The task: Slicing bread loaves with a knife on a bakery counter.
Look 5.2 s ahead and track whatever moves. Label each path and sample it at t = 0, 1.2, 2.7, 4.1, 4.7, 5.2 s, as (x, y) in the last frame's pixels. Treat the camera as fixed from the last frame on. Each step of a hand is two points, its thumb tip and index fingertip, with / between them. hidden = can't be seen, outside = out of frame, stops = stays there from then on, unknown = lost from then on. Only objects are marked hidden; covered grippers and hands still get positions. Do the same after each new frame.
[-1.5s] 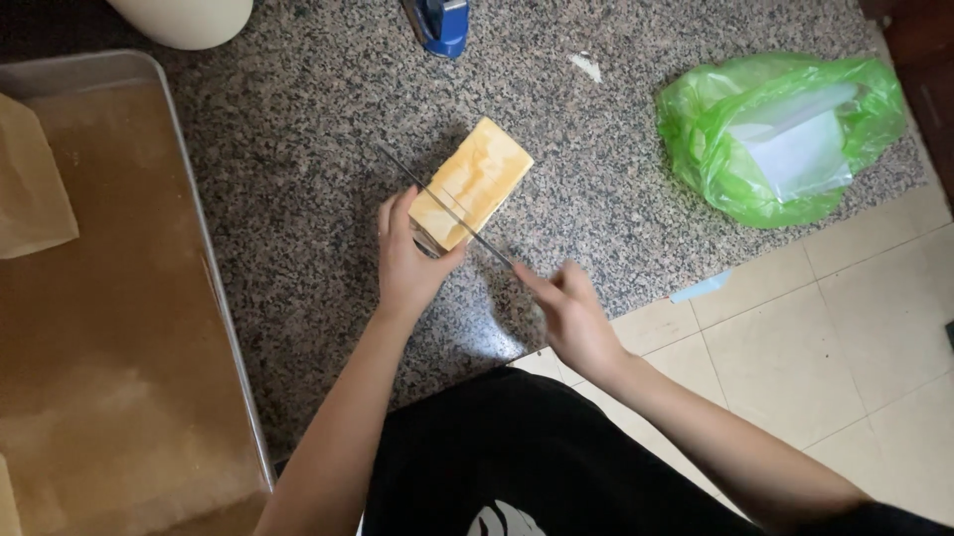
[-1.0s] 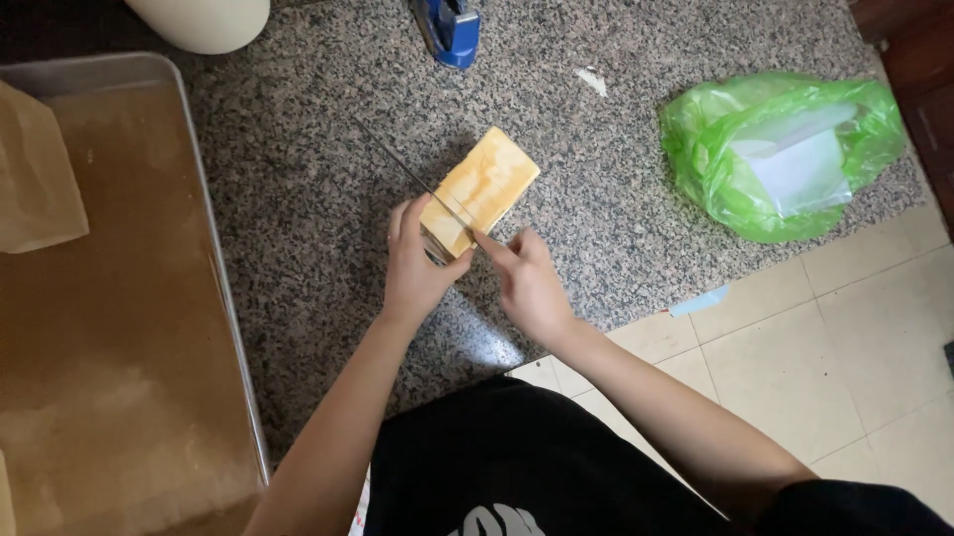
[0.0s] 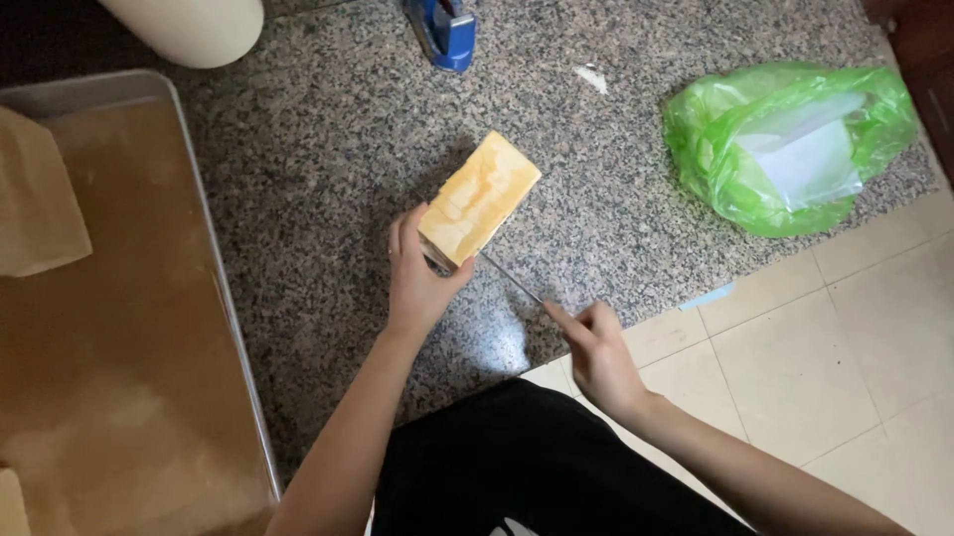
long knife with black handle: (510, 278) (518, 287) (478, 267) (491, 275) (508, 296) (495, 284)
left hand: (470, 260)/(426, 208) (472, 266)/(413, 217) (464, 275)/(412, 226) (437, 225)/(414, 212) (428, 227)/(397, 214) (432, 226)/(401, 213)
right hand: (566, 331)/(544, 305) (568, 333)/(539, 302) (513, 303)/(490, 274) (550, 336)/(527, 310) (565, 357)/(540, 328) (549, 342)/(522, 310)

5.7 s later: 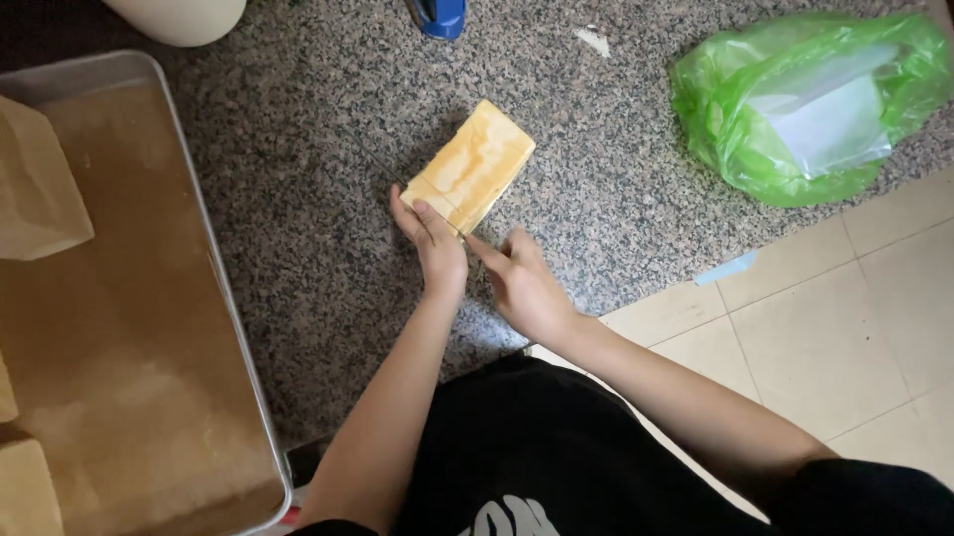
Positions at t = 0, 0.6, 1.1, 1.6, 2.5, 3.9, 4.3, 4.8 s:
long knife with black handle: (456, 232) (458, 242) (461, 254) (471, 257) (649, 282) (551, 195) stops
golden rectangular bread loaf: (468, 170) (466, 172) (464, 179) (466, 177) (470, 194) (452, 183) (458, 176) (440, 201)
left hand: (422, 200)/(398, 185) (418, 199)/(401, 186) (416, 200)/(402, 190) (416, 201)/(399, 195) (478, 256)/(417, 179) (402, 228)/(399, 223) (438, 246)/(413, 228) (402, 239)/(382, 242)
right hand: (499, 271)/(470, 243) (497, 281)/(466, 245) (505, 292)/(476, 256) (509, 288)/(490, 262) (678, 321)/(671, 296) (518, 128)/(497, 158) (539, 129)/(519, 136) (506, 153)/(490, 157)

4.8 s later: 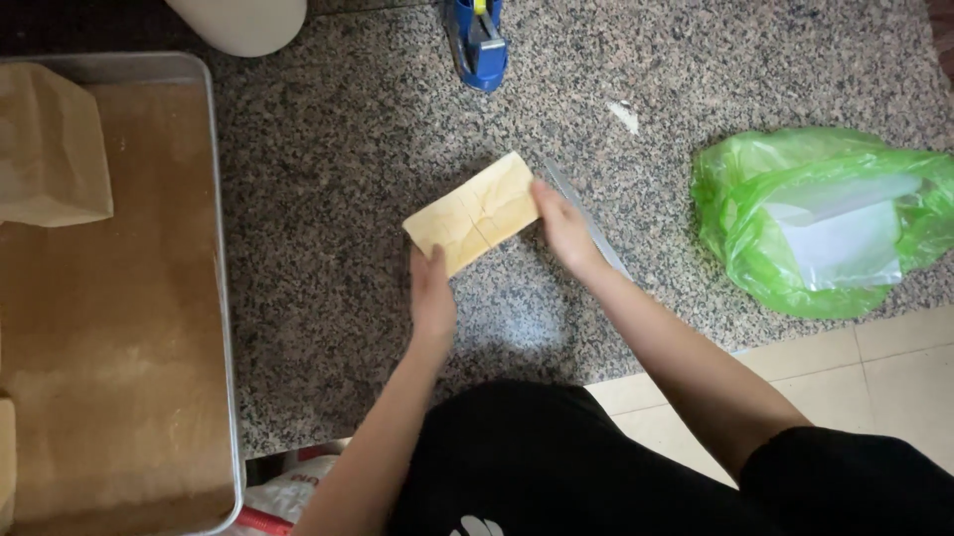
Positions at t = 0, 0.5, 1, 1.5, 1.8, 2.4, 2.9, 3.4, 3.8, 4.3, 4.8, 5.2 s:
long knife with black handle: (593, 231) (593, 231) (593, 231) (593, 231) (593, 231) (593, 231) (593, 231) (612, 230) (628, 211) (529, 360) (590, 249) (587, 229)
golden rectangular bread loaf: (473, 214) (387, 260) (189, 445) (146, 438) (136, 446) (154, 432) stops
left hand: (429, 243)/(411, 242) (275, 330)/(310, 309) outside/(134, 528) outside/(110, 504) outside/(84, 508) outside (191, 461)/(203, 420) (367, 393)/(374, 373) (448, 372)/(444, 342) (433, 381)/(424, 360) stops
right hand: (543, 182)/(527, 183) (441, 216)/(433, 224) (141, 423)/(157, 394) (18, 442)/(71, 410) (2, 445)/(49, 419) (266, 387)/(279, 371) (451, 367)/(443, 353) (616, 283)/(636, 260) (652, 267)/(651, 254) (558, 373)/(551, 369) (618, 275)/(610, 270) (625, 254)/(621, 255)

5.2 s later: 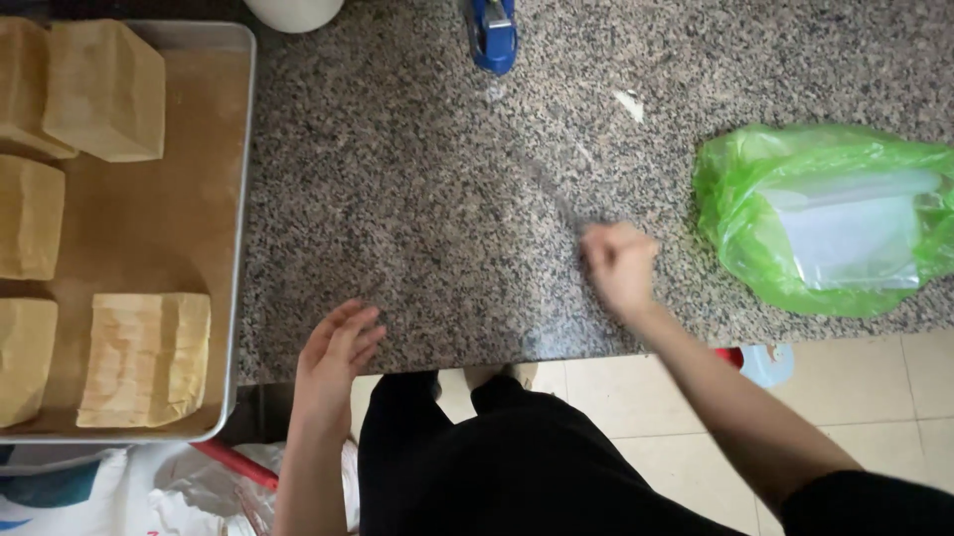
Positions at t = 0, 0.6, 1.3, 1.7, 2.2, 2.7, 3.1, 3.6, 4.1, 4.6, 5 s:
long knife with black handle: (566, 213) (572, 174) (577, 132) (637, 121) (678, 77) (839, 126) (886, 213) (689, 272) (380, 258) (48, 303) (278, 345)
golden rectangular bread loaf: (25, 360) (25, 360) (25, 360) (25, 360) (25, 360) (25, 360) (25, 360) (25, 360) (25, 360) (101, 334) (55, 314)
left hand: (357, 324)/(365, 310) (328, 329)/(335, 314) (344, 308)/(354, 290) (360, 299)/(368, 290) (373, 318)/(375, 314) (660, 182)/(642, 190) (673, 51)/(652, 75) (561, 113)/(580, 74) (129, 237)/(69, 224) (94, 347)/outside (85, 326)/outside
right hand: (593, 236)/(590, 237) (415, 232)/(415, 247) (598, 198)/(596, 191) (636, 168)/(630, 163) (639, 140)/(638, 133) (674, 187)/(654, 185) (712, 263)/(697, 269) (622, 300)/(625, 279) (503, 282)/(497, 273) (375, 264)/(394, 280) (468, 285)/(466, 276)

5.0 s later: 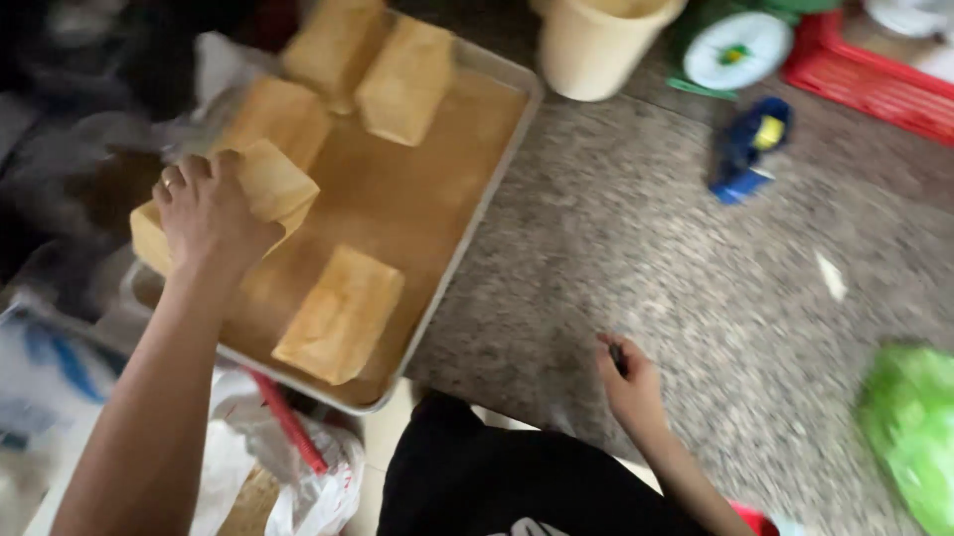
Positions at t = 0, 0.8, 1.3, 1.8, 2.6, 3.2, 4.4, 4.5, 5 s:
long knife with black handle: (613, 345) (821, 316) (729, 321) (734, 332) (737, 358) (723, 362) (697, 301) (696, 344) (693, 308)
golden rectangular bread loaf: (227, 208) (662, 272) stops
left hand: (286, 236)/(226, 164) (654, 309)/(668, 249) (693, 306)/(694, 242) stops
right hand: (603, 352)/(599, 343) (785, 402)/(814, 375) (733, 404)/(738, 384) (746, 416)/(749, 395) (749, 439)/(751, 418) (727, 420)/(731, 407) (697, 356)/(704, 343) (699, 398)/(708, 384) (693, 357)/(699, 342)

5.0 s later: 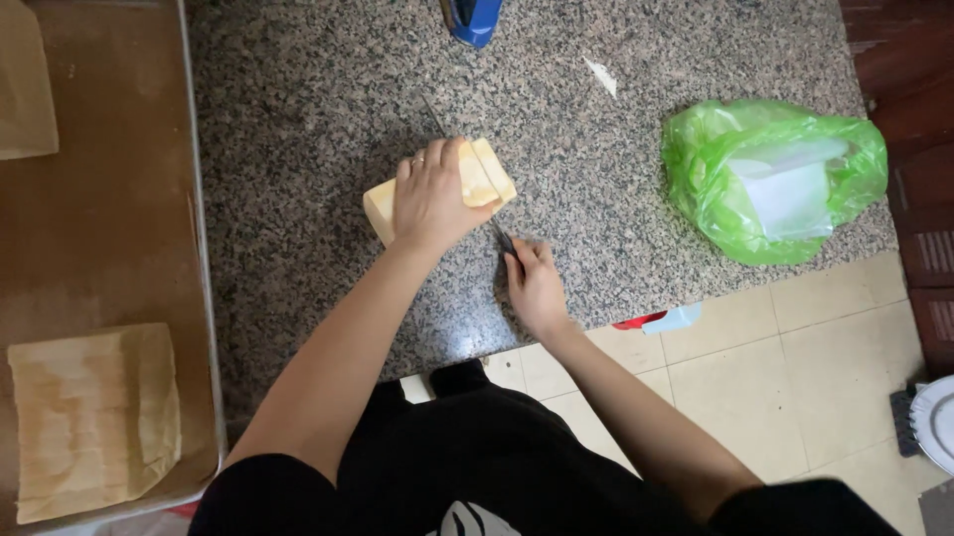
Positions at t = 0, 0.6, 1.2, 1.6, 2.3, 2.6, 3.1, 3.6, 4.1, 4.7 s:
long knife with black handle: (490, 211) (502, 205) (517, 238) (479, 175) (475, 170) (529, 272) (498, 222) (473, 185) (491, 230) (498, 254)
right hand: (508, 260)/(509, 241) (541, 290)/(539, 267) (554, 314)/(554, 290) (517, 254)/(519, 232) (508, 244)/(512, 224) (556, 338)/(558, 314) (522, 284)/(525, 262) (501, 249)/(502, 229) (508, 280)/(511, 261) (513, 298)/(517, 280)

